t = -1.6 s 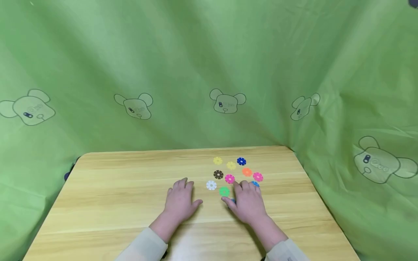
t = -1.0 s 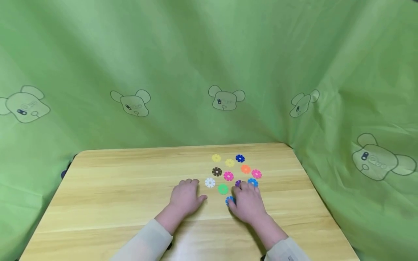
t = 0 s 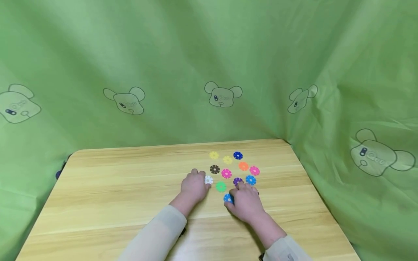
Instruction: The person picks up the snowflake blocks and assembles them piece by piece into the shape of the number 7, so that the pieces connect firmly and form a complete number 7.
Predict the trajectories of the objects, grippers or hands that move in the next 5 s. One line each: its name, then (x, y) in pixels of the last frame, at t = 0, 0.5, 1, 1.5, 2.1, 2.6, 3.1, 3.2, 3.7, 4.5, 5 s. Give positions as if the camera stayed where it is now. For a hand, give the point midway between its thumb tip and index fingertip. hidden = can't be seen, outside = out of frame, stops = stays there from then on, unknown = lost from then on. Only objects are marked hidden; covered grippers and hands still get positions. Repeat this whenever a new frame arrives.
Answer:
white snowflake block: (208, 180) (208, 179) (207, 180) (207, 180) (202, 182) (205, 187) (206, 188) (205, 188) (206, 189) stops
light blue snowflake block: (229, 199) (228, 199) (228, 199) (228, 199) (228, 199) (228, 198) (223, 195) (222, 193) (221, 191) stops
left hand: (217, 180) (218, 179) (217, 180) (216, 182) (212, 181) (215, 185) (214, 187) (214, 188) (214, 189) stops
right hand: (237, 197) (237, 199) (237, 199) (237, 198) (237, 198) (236, 195) (234, 193) (233, 192) (232, 191) (230, 191) (229, 191)

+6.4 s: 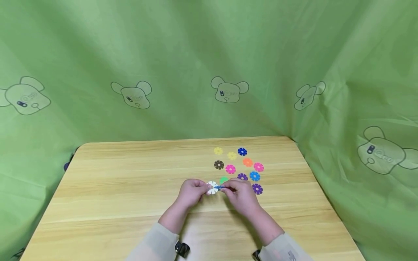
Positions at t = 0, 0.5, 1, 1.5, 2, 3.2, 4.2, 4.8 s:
white snowflake block: (212, 188) (211, 189) (211, 188) (208, 191) (202, 190) stops
light blue snowflake block: (219, 187) (218, 189) (218, 187) (216, 190) (211, 188) stops
right hand: (231, 188) (229, 189) (229, 187) (227, 191) (248, 179) (255, 191) (254, 193) (251, 189)

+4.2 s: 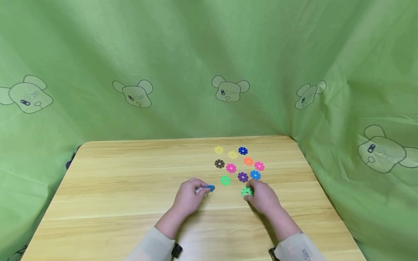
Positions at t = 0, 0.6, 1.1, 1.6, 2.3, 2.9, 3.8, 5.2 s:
white snowflake block: (201, 190) (202, 190) (202, 191) (202, 192) (203, 192) (203, 193) (203, 192) (204, 198)
green snowflake block: (246, 193) (241, 191) (233, 190) (226, 190) (224, 192) (223, 193) (223, 192) (221, 196)
left hand: (219, 188) (219, 188) (220, 189) (220, 189) (222, 190) (224, 191) (224, 190) (227, 195)
right hand: (255, 192) (251, 188) (243, 187) (238, 187) (235, 189) (235, 188) (235, 187) (233, 190)

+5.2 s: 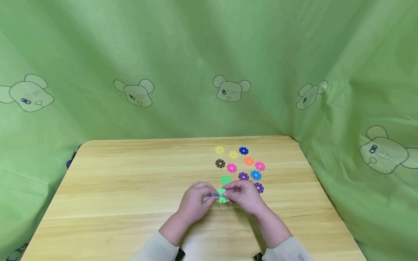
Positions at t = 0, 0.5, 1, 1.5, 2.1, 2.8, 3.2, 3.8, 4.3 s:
purple snowflake block: (259, 188) (258, 187) (258, 187) (258, 187) (258, 188) (252, 187) (249, 184) (243, 181) (237, 184)
right hand: (234, 190) (248, 181) (263, 177) (267, 184) (267, 186) (262, 183) (259, 180) (254, 179) (248, 181)

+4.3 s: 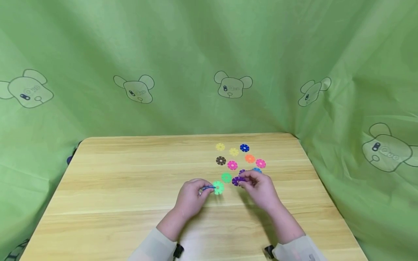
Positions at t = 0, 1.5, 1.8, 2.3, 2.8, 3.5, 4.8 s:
green snowflake block: (218, 188) (221, 189) (221, 189) (221, 190) (221, 189) (222, 188) (209, 192)
purple snowflake block: (238, 181) (230, 187) (229, 187) (229, 187) (229, 187) (230, 187) (220, 190)
right hand: (249, 179) (240, 187) (240, 187) (240, 188) (240, 188) (240, 187) (266, 167)

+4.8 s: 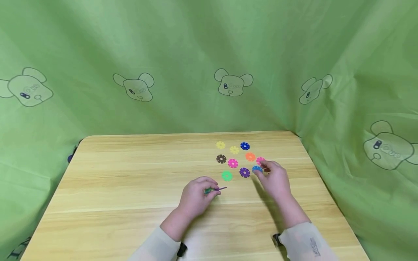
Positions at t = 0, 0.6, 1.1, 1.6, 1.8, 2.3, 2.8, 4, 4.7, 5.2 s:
light blue snowflake block: (257, 170) (258, 170) (258, 171) (258, 172) (257, 173) (251, 175) (243, 175) (229, 183) (227, 185) (226, 185)
right hand: (267, 165) (268, 169) (267, 170) (268, 171) (267, 172) (263, 173) (254, 172) (241, 179) (240, 181) (238, 181)

